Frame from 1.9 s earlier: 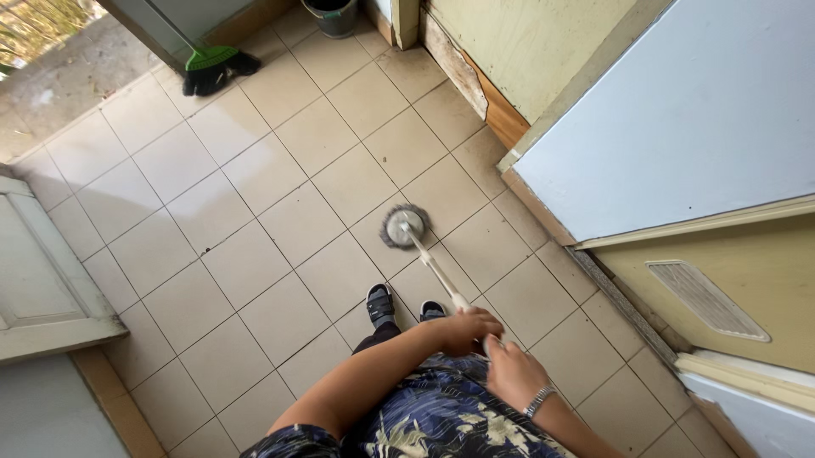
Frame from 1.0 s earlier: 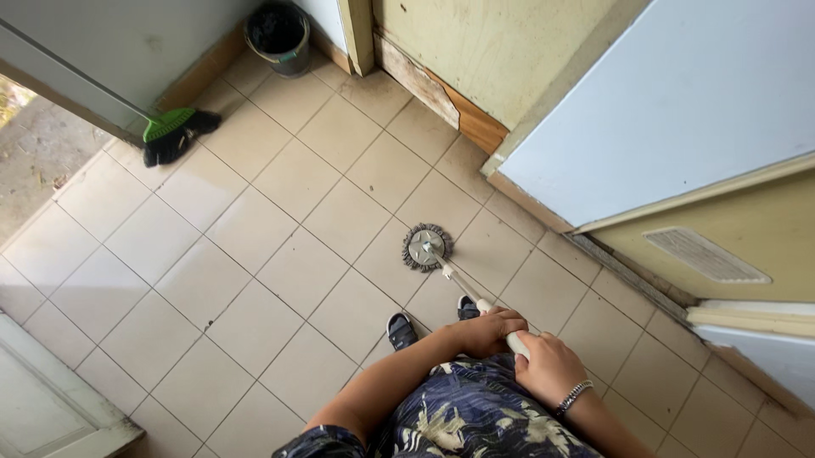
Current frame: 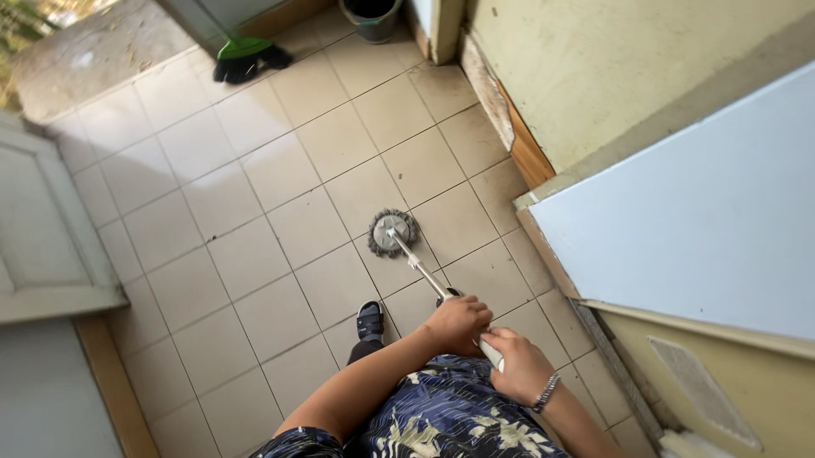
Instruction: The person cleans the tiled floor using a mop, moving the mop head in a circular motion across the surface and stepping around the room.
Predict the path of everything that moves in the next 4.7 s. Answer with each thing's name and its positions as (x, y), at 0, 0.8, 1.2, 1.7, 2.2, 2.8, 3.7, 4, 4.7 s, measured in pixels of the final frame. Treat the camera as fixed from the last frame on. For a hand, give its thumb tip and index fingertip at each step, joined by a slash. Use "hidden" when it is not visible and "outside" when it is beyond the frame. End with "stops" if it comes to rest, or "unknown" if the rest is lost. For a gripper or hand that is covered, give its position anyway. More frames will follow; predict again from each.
round-headed spin mop with white handle: (414, 261) (371, 342) (333, 357) (328, 417) (400, 446) (378, 455) outside outside outside
left hand: (481, 354)/(478, 330) (467, 398)/(456, 373) (434, 423)/(425, 403) (441, 450)/(430, 433) outside/(503, 454) outside/(479, 447) outside outside outside
right hand: (495, 379)/(480, 339) (479, 418)/(464, 384) (450, 444)/(443, 418) outside/(437, 440) outside outside/(502, 451) outside outside outside

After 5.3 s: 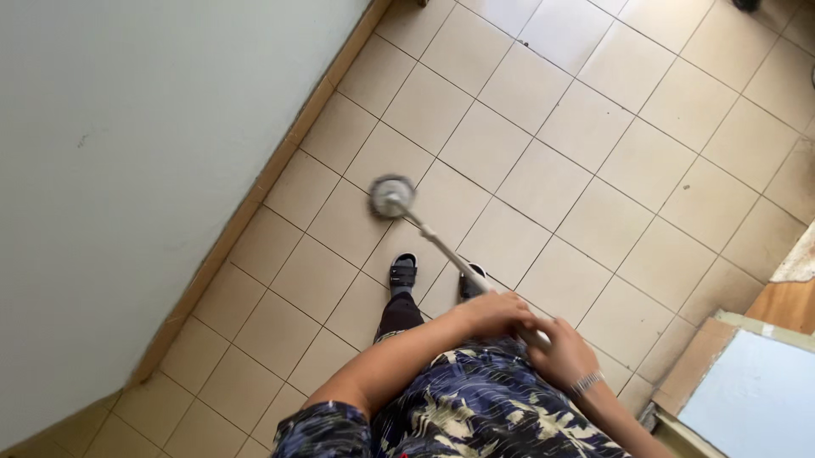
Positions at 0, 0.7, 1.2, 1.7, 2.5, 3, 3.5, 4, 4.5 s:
round-headed spin mop with white handle: (427, 232) (443, 180) (508, 245) (549, 356) (585, 397) (647, 320) (618, 384) (678, 417) (678, 387)
left hand: (514, 331)/(529, 328) (461, 303)/(479, 305) (477, 357)/(490, 363) outside outside (562, 404)/(591, 412) outside outside outside
right hand: (526, 341)/(527, 326) (463, 328)/(472, 323) (480, 379)/(480, 374) outside outside (567, 413)/(553, 414) outside outside outside

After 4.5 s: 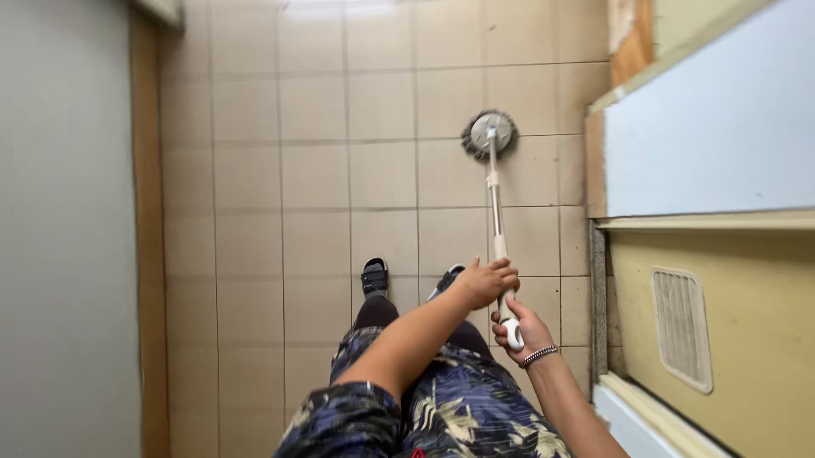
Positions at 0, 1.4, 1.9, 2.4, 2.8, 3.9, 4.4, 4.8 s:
round-headed spin mop with white handle: (493, 181) (212, 272) (220, 316) (249, 337) (192, 357) (249, 402) (232, 358) (341, 351)
left hand: (504, 294)/(515, 291) (315, 336)/(313, 304) (341, 355)/(323, 317) (355, 344)/(349, 311) (306, 357)/(289, 332) (347, 426)/(357, 414) (323, 401)/(336, 385) (409, 435)/(428, 428)
right hand: (512, 300)/(505, 308) (312, 323)/(317, 337) (318, 335)/(330, 350) (344, 337)/(355, 350) (286, 352)/(301, 361) (358, 427)/(369, 436) (335, 402)/(334, 408) (434, 424)/(431, 430)

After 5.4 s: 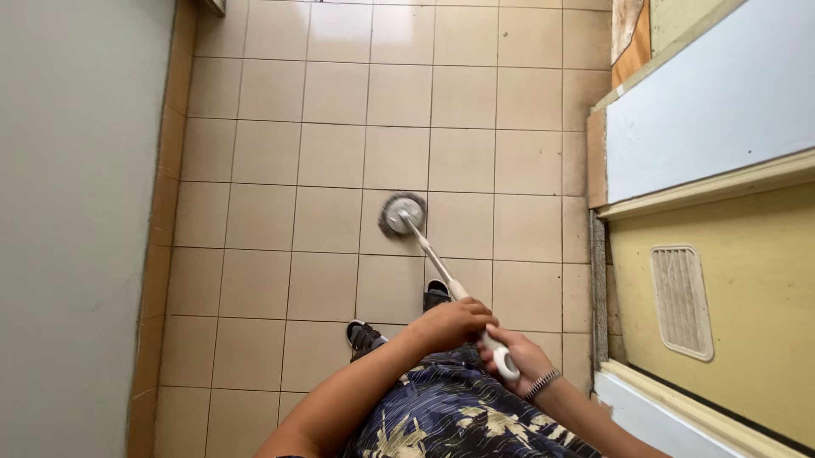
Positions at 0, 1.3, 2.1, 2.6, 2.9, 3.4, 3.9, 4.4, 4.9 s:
round-headed spin mop with white handle: (424, 243) (384, 209) (470, 207) (518, 272) (511, 224) (494, 253) (506, 263) (546, 221) (615, 304)
left hand: (476, 337)/(492, 322) (400, 321)/(419, 308) (476, 319)/(501, 298) (530, 374)/(551, 361) (501, 329)/(525, 308) (508, 361)/(521, 355) (514, 386)/(538, 377) (537, 331)/(561, 313) (628, 420)/(653, 417)
right hand: (493, 326)/(486, 334) (418, 313)/(413, 317) (494, 307)/(487, 313) (544, 362)/(535, 367) (519, 320)/(514, 320) (519, 364)/(510, 369) (536, 391)/(521, 391) (557, 326)/(550, 327) (656, 424)/(633, 420)

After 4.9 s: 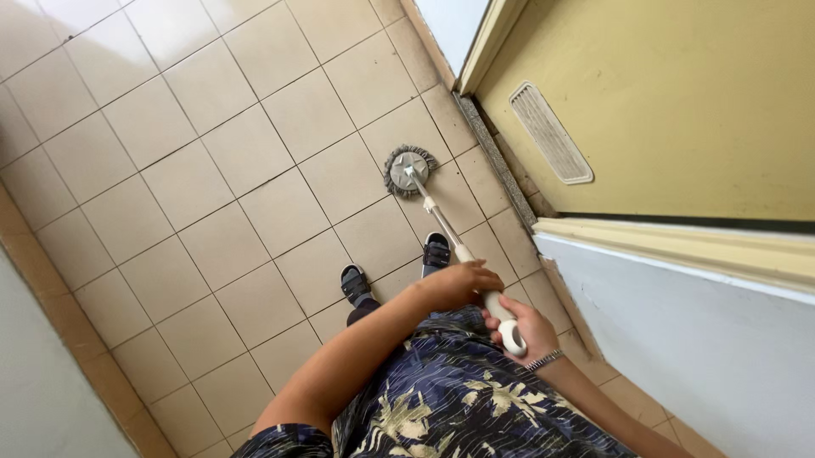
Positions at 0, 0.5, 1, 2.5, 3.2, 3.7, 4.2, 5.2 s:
round-headed spin mop with white handle: (429, 204) (389, 173) (292, 237) (228, 355) (235, 401) outside outside outside
left hand: (484, 303)/(503, 288) (457, 286)/(462, 254) (391, 297)/(387, 267) (339, 345)/(327, 335) (324, 365)/(308, 350) (303, 413)/(287, 400) outside (313, 441)/(305, 429)
right hand: (503, 294)/(488, 300) (465, 259)/(457, 272) (388, 283)/(382, 277) (332, 336)/(334, 330) (308, 358)/(322, 362) (279, 418)/(299, 419) outside outside

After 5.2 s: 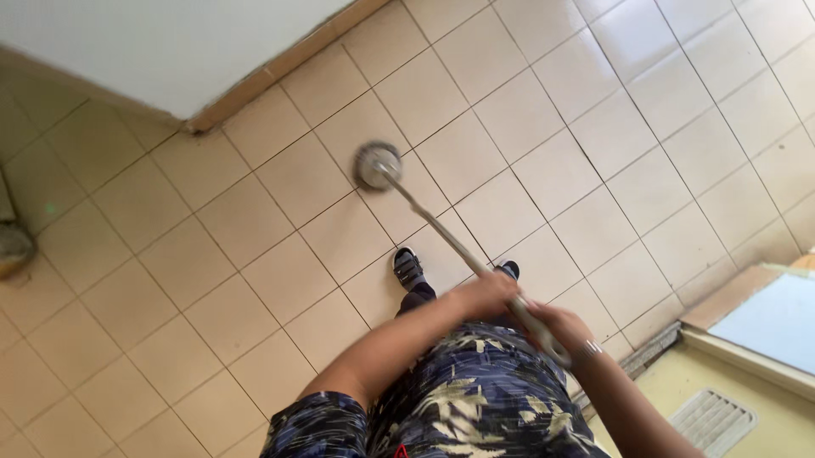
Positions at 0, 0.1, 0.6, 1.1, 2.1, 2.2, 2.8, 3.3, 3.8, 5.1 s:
round-headed spin mop with white handle: (418, 209) (457, 229) (479, 177) (480, 270) (509, 237) (516, 239) (556, 288) (581, 327) (636, 284) (594, 372)
left hand: (511, 309)/(518, 297) (534, 339)/(549, 329) (488, 290)/(502, 273) (529, 364)/(534, 345) (487, 349)/(501, 350) (487, 350)/(510, 346) (514, 378)/(531, 385) (543, 446)/(556, 452) (556, 365)/(588, 368) (523, 451)/outside
right hand: (531, 304)/(519, 313) (559, 346)/(545, 346) (498, 327)/(512, 294) (555, 395)/(553, 365) (494, 368)/(501, 353) (489, 367)/(500, 354) (512, 411)/(530, 395) outside/(548, 449) (579, 392)/(591, 377) outside

